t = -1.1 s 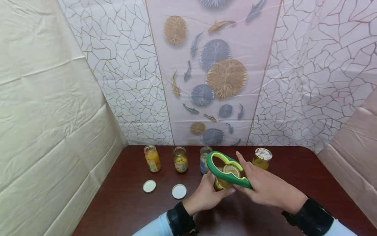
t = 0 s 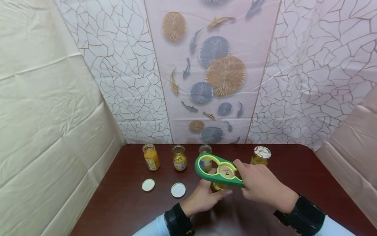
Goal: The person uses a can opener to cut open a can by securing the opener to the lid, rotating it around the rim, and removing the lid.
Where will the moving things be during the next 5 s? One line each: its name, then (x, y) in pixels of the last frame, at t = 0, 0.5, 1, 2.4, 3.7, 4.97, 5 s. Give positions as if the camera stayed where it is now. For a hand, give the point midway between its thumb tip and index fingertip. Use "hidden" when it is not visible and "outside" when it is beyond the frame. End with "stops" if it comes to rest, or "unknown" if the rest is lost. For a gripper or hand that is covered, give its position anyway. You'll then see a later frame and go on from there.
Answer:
green jar opener: (219, 170) (219, 170) (222, 181) (249, 157) (254, 157) (252, 163) (252, 163)
tall glass jar of yellow fruit pieces: (220, 185) (220, 186) (224, 197) (222, 188) (230, 166) (230, 162) (230, 161)
gold jar lid with white underside: (226, 172) (226, 172) (229, 180) (254, 159) (259, 160) (257, 166) (257, 166)
left hand: (232, 179) (232, 181) (234, 186) (230, 185) (237, 161) (234, 158) (233, 159)
right hand: (242, 176) (243, 175) (246, 180) (268, 161) (273, 165) (270, 173) (269, 173)

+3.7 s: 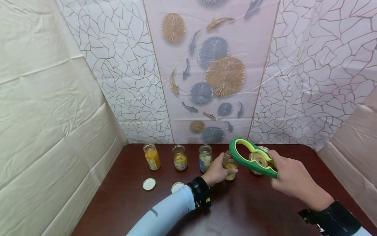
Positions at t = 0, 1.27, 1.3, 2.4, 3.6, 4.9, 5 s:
green jar opener: (253, 157) (252, 163) (251, 163) (241, 168) (232, 172) (257, 154) (262, 151)
gold jar lid with white underside: (258, 161) (256, 166) (256, 166) (247, 170) (238, 173) (231, 176) (230, 178)
left hand: (237, 161) (234, 158) (233, 159) (234, 174) (243, 167) (235, 175) (236, 178)
right hand: (272, 165) (269, 173) (269, 173) (260, 174) (249, 177) (274, 163) (278, 161)

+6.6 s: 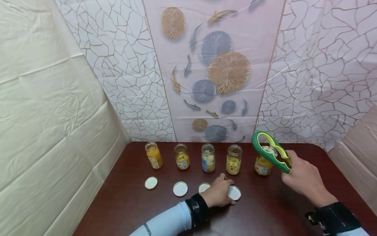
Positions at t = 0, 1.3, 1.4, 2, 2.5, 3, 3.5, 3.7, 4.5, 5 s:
green jar opener: (272, 151) (278, 156) (279, 156) (282, 156) (277, 155) (258, 160) (241, 169) (240, 169) (234, 170) (236, 171)
wide glass jar of yellow fruit: (264, 164) (264, 164) (264, 164) (265, 161) (264, 163) (248, 173) (240, 179) (239, 179) (236, 182) (237, 185)
white jar lid with red print: (269, 151) (269, 151) (269, 151) (266, 152) (265, 157) (253, 166) (246, 171) (245, 170) (241, 173) (242, 173)
left hand: (239, 192) (252, 183) (257, 179) (267, 160) (271, 163) (258, 168) (252, 174) (251, 174) (248, 177) (249, 176)
right hand: (288, 163) (292, 164) (291, 164) (292, 158) (285, 155) (276, 160) (258, 168) (256, 168) (252, 172) (255, 174)

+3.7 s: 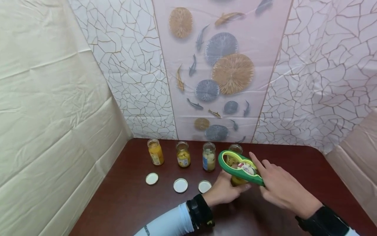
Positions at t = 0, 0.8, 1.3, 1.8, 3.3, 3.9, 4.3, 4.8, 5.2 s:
green jar opener: (241, 168) (235, 169) (237, 169) (237, 174) (276, 156) (280, 159) (277, 159) (272, 158) (268, 159)
wide glass jar of yellow fruit: (240, 178) (237, 181) (238, 183) (238, 191) (252, 180) (260, 169) (260, 165) stops
white jar lid with red print: (246, 169) (242, 171) (244, 172) (244, 176) (280, 157) (284, 161) (281, 161) (276, 160) (272, 161)
left hand: (251, 173) (248, 176) (249, 175) (249, 184) (260, 177) (265, 166) (265, 162) (265, 164) (254, 183)
right hand: (257, 168) (253, 172) (255, 173) (254, 174) (291, 159) (295, 163) (292, 163) (287, 162) (283, 162)

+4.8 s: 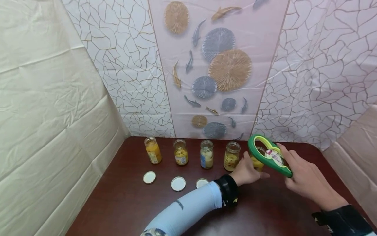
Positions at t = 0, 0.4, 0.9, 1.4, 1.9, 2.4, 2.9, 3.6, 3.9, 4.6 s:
green jar opener: (270, 155) (266, 157) (257, 161) (241, 170) (243, 171) (252, 157) (282, 146) (283, 148) stops
white jar lid with red print: (274, 157) (270, 159) (262, 163) (246, 172) (248, 172) (243, 172) (239, 176) (256, 191) stops
left hand: (263, 162) (252, 181) (239, 172) (248, 162) (252, 163) (248, 165) (242, 175) (261, 192) (263, 196) (266, 191)
right hand: (285, 159) (280, 159) (272, 163) (258, 170) (259, 171) (268, 158) (293, 150) (294, 151) (293, 152) (291, 157)

